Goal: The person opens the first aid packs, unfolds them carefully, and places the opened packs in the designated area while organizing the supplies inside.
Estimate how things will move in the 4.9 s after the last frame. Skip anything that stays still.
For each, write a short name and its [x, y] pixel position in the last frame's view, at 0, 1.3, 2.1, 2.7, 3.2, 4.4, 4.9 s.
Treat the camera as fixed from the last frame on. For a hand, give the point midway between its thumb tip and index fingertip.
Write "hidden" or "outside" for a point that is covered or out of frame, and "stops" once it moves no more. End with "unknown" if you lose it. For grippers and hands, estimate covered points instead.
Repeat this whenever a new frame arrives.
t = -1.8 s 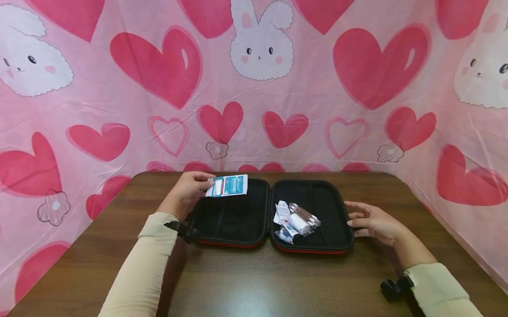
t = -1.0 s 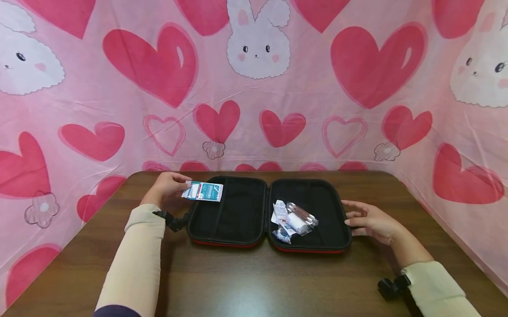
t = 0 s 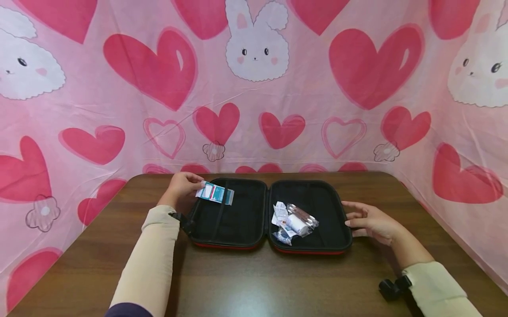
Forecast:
teal and white bandage packet: [215, 194] [239, 195] [248, 196] [249, 196] stops
left hand: [201, 184] [220, 189] [225, 191] [225, 193] [222, 189] [246, 190] [258, 196]

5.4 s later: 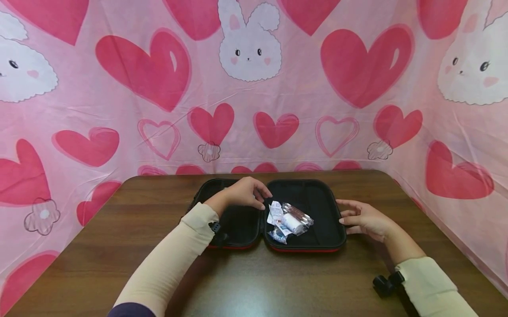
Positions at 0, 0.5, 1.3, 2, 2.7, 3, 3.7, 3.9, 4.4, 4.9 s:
clear pack of brown swabs: [298, 213] [298, 213] [297, 215] [299, 206] [284, 202] [276, 203] [255, 204] [250, 203] [238, 203] [224, 203]
left hand: [267, 204] [282, 204] [288, 211] [289, 203] [274, 197] [265, 198] [245, 199] [240, 197] [225, 197] [210, 199]

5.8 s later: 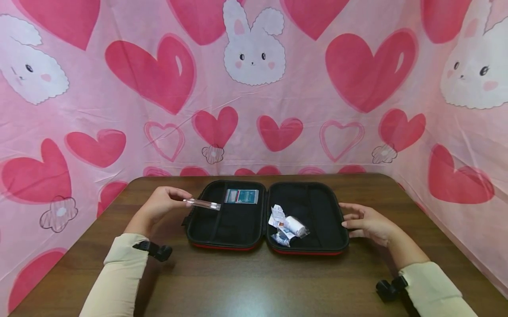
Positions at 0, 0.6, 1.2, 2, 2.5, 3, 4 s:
clear pack of brown swabs: [202, 203] [203, 206] [211, 206] [222, 206] [224, 205] [232, 206] [239, 207]
left hand: [189, 203] [190, 205] [198, 206] [209, 204] [211, 203] [218, 205] [222, 205]

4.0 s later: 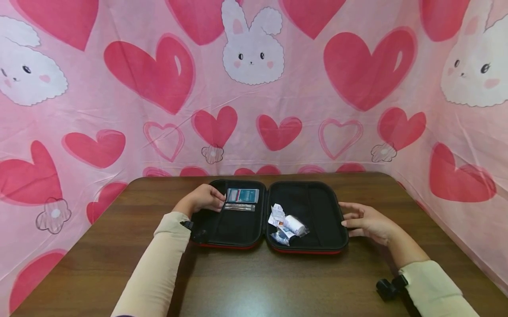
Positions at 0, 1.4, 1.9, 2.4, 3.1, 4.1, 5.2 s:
small white wipe sachet: [275, 218] [275, 218] [275, 218] [275, 218] [275, 218] [275, 219] [273, 207]
left hand: [222, 205] [223, 196] [231, 196] [243, 197] [267, 208] [277, 216] [267, 205]

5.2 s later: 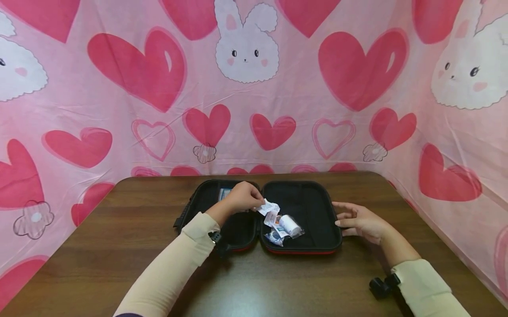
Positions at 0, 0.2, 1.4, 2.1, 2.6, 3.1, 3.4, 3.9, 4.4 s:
small white wipe sachet: [268, 208] [260, 207] [224, 206] [203, 207] [193, 213] [197, 216] [201, 218] [205, 219] [215, 220]
left hand: [262, 206] [256, 206] [219, 204] [197, 206] [188, 212] [191, 216] [197, 218] [201, 219] [210, 221]

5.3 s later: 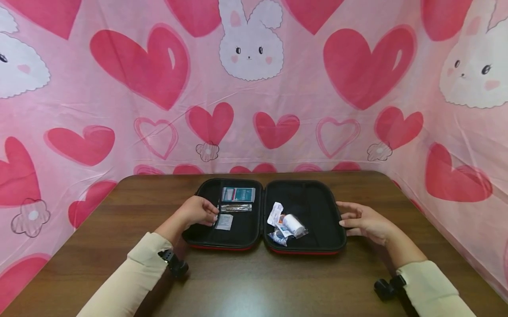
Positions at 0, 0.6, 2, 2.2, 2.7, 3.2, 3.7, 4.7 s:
tape roll in blue and clear wrapper: [278, 237] [278, 237] [278, 237] [278, 237] [278, 237] [278, 234] [268, 227] [265, 228]
left hand: [216, 219] [216, 218] [252, 220] [260, 227] [272, 238] [270, 235] [259, 224] [257, 231]

